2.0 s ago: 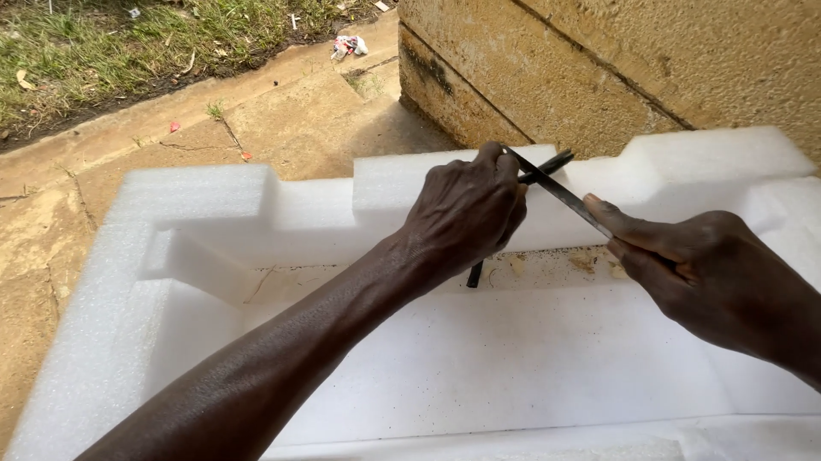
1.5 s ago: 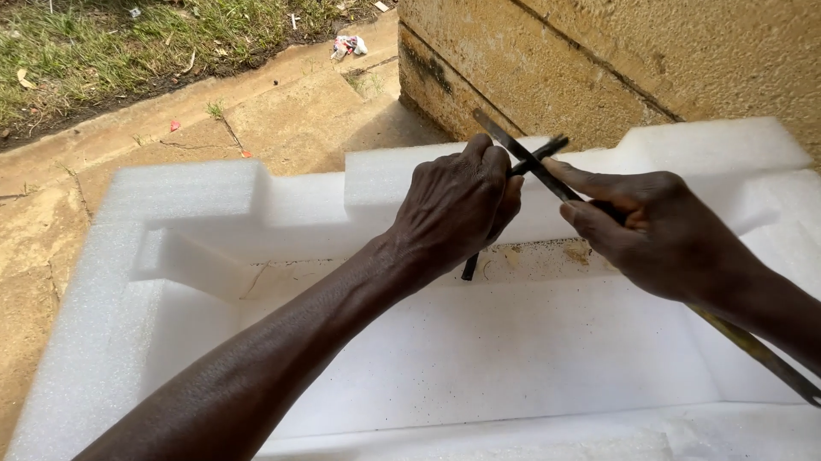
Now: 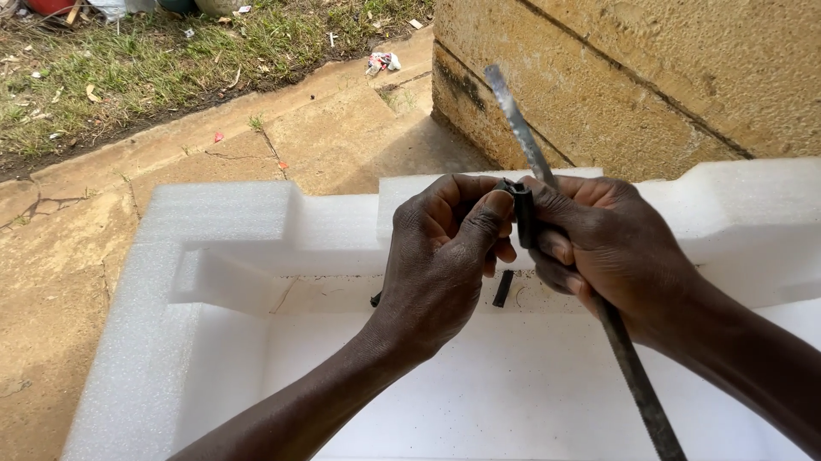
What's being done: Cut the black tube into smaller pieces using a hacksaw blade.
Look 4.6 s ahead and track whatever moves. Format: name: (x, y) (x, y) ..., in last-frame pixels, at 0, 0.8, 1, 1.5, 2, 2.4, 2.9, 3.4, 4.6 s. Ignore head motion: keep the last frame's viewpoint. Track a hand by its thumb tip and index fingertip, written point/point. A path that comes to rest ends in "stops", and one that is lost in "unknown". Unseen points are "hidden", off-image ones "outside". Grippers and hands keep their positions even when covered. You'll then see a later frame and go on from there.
hacksaw blade: (584, 262) (548, 231) (554, 240) (553, 245) (577, 263) (571, 253) (561, 239) (561, 239) (547, 228)
long black tube: (472, 230) (463, 237) (459, 238) (460, 245) (462, 242) (462, 243) (462, 241) (453, 237) (450, 241)
left hand: (504, 196)/(516, 201) (482, 192)/(494, 212) (486, 192)/(491, 214) (496, 211)/(492, 238) (482, 210)/(486, 215) (483, 210)/(483, 220) (483, 205)/(486, 216) (479, 198)/(479, 207) (481, 202)/(487, 213)
right hand: (515, 183)/(521, 228) (528, 217)/(554, 237) (531, 222)/(557, 247) (510, 225)/(541, 239) (523, 229)/(545, 246) (508, 213)/(530, 236) (498, 205)/(517, 226) (503, 203)/(542, 233) (504, 204)/(523, 239)

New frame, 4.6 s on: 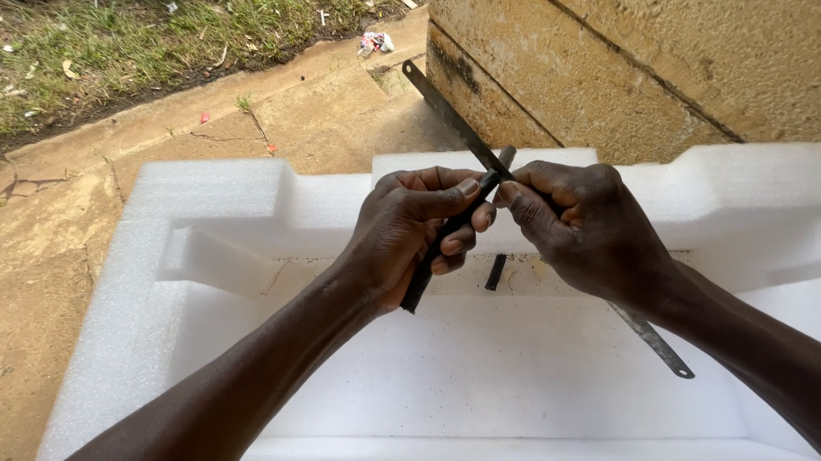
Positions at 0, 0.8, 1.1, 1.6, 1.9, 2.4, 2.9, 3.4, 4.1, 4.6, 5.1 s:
hacksaw blade: (549, 215) (574, 226) (556, 236) (572, 267) (565, 265) (592, 228) (580, 242) (571, 263) (568, 264) (558, 256) (608, 225)
long black tube: (449, 228) (441, 237) (453, 243) (469, 258) (468, 255) (447, 248) (437, 239) (454, 244) (457, 241) (461, 246) (441, 240)
short black tube piece: hidden (517, 185) (526, 167) (523, 180) (522, 183) (521, 188) (511, 188) (521, 184) (516, 183) (516, 177) (517, 173)
left hand: (482, 188)/(488, 199) (478, 173)/(471, 194) (485, 175)/(488, 206) (490, 189)/(489, 217) (487, 198)/(477, 218) (483, 183)/(487, 206) (476, 170)/(484, 198) (481, 190)/(487, 221) (479, 183)/(472, 222) (479, 189)/(473, 217) (480, 182)/(479, 205)
right hand: (505, 190)/(523, 226) (517, 180)/(559, 231) (524, 202)/(496, 149) (519, 210)/(488, 166) (499, 195)/(513, 229) (527, 202)/(513, 197) (515, 203)/(561, 240) (528, 217)/(495, 169) (523, 216)/(488, 169) (494, 190)/(485, 216) (524, 195)/(542, 204)

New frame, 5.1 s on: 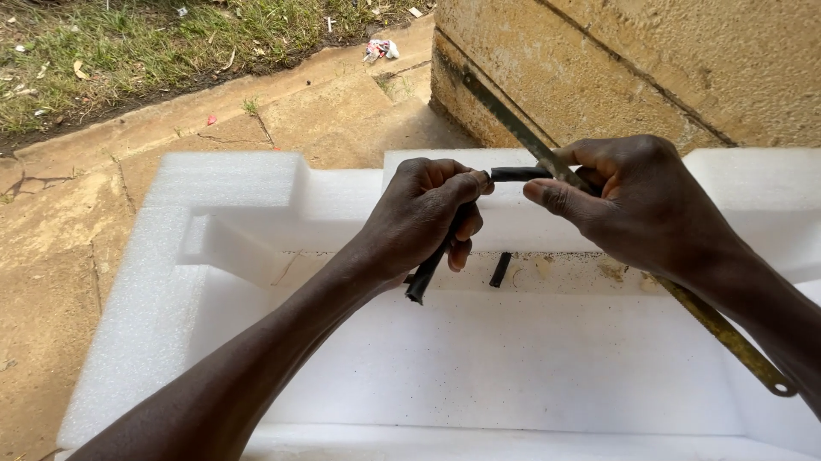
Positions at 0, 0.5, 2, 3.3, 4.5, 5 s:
hacksaw blade: (609, 224) (596, 216) (583, 263) (599, 250) (588, 148) (595, 180)
long black tube: (446, 237) (441, 249) (441, 238) (459, 286) (449, 244) (456, 240)
short black tube piece: (521, 173) (534, 216) hidden (546, 221) (514, 300) hidden
left hand: (486, 181)/(484, 204) (503, 212)/(491, 247) (500, 206)/(492, 238) (533, 200)/(534, 255) (493, 184)/(508, 208) (525, 194)/(522, 211)
right hand: (527, 194)/(545, 204) (541, 196)/(579, 231) (513, 204)/(515, 245) (542, 188)/(562, 240) (554, 175)/(542, 220) (518, 201)/(500, 195)

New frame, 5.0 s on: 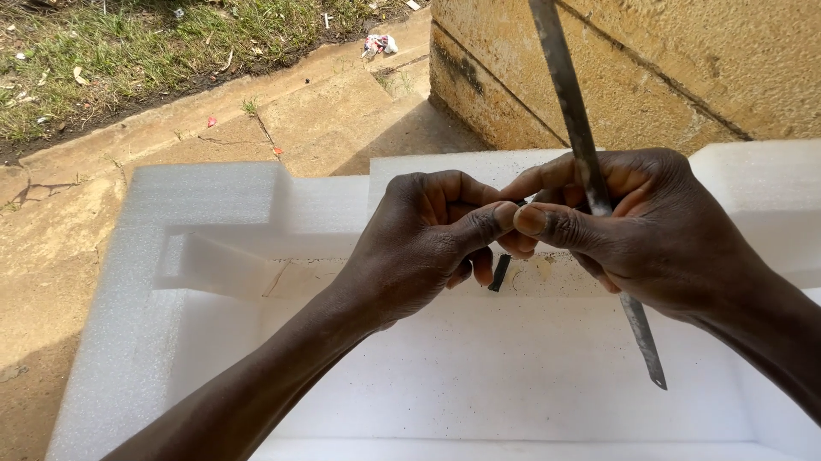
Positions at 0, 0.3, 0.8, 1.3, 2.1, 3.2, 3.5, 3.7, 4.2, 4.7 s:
hacksaw blade: (595, 190) (643, 172) (637, 201) (619, 262) (627, 284) (618, 285) (590, 255) (616, 282) (599, 269) (599, 260)
long black tube: (449, 256) (466, 208) (463, 191) (464, 187) (463, 190) (449, 196) (453, 198) (458, 199) (454, 200) (463, 205)
left hand: (520, 207)/(518, 223) (491, 210)/(504, 203) (487, 191)/(470, 186) (491, 182)/(470, 186) (490, 182)/(471, 183) (473, 181)/(466, 178) (477, 194)/(472, 188) (479, 189)/(472, 187) (471, 188)/(469, 187) (479, 184)/(469, 193)
right hand: (514, 213)/(495, 206) (555, 158)/(553, 161) (591, 131)/(559, 133) (535, 184)/(507, 167) (559, 214)/(504, 162) (531, 208)/(504, 192) (536, 205)/(511, 187) (530, 202)/(504, 186) (514, 192)/(490, 175) (522, 201)/(486, 164)

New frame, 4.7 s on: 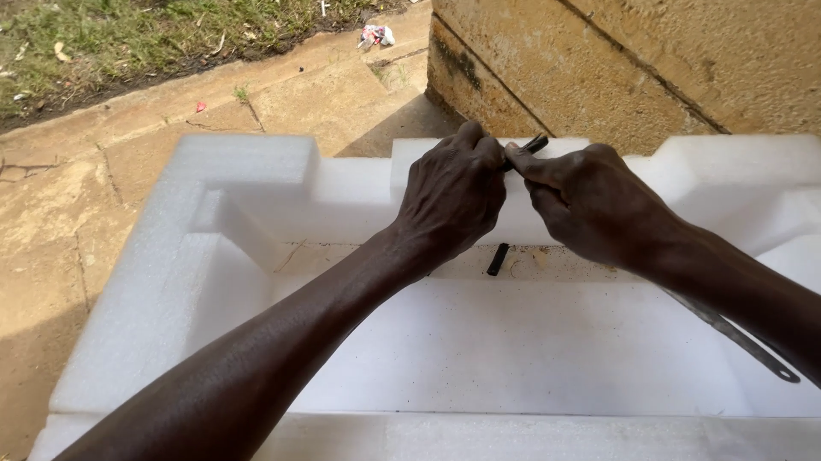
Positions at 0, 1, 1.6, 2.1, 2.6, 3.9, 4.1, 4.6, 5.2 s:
hacksaw blade: (609, 241) (614, 255) (603, 246) (616, 259) (595, 251) (648, 286) (603, 259) (622, 283) (612, 269)
left hand: (494, 166)/(483, 175) (499, 175)/(486, 182) (494, 179)/(496, 177) (503, 175)/(491, 166) (488, 174)/(484, 171) (497, 175)/(487, 176) (480, 174)/(482, 177) (486, 180)/(483, 174) (512, 189)/(498, 188)
right hand: (537, 183)/(503, 146) (547, 195)/(507, 160) (535, 189)/(499, 152) (561, 208)/(523, 160) (542, 200)/(506, 153) (601, 263)/(563, 205) (544, 206)/(506, 160) (557, 230)/(519, 177) (551, 211)/(522, 159)

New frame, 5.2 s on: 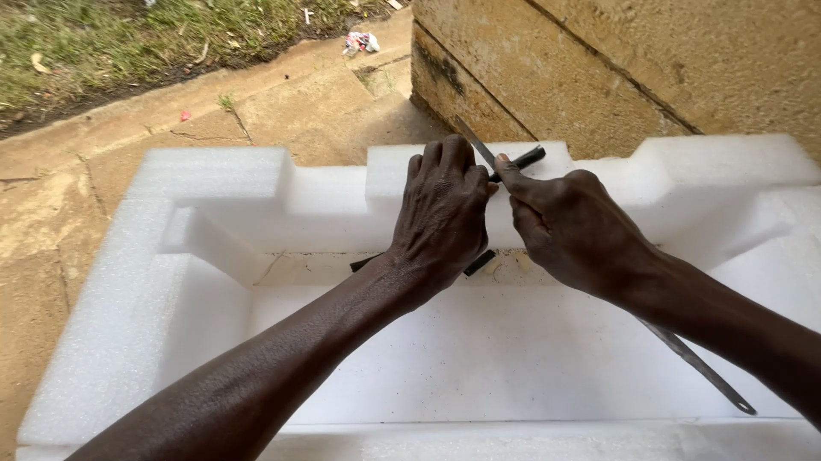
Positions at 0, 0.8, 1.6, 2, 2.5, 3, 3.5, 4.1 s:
hacksaw blade: (590, 262) (611, 284) (649, 270) (656, 281) (639, 275) (635, 274) (652, 294) (654, 247)
long black tube: (464, 195) (472, 188) (486, 201) (487, 195) (493, 195) (491, 192) (486, 189) (475, 180)
left hand: (491, 187)/(477, 187) (496, 175)/(481, 180) (526, 190)/(497, 166) (513, 187)/(492, 181) (516, 184)/(506, 152) (518, 175)/(504, 156) (517, 170)/(497, 185) (504, 157)/(482, 176)
right hand: (529, 207)/(499, 157) (557, 230)/(522, 180) (572, 217)/(534, 181) (599, 249)/(559, 191) (589, 239)/(551, 185) (584, 235)/(548, 184) (590, 245)/(560, 193) (570, 185)/(536, 153)

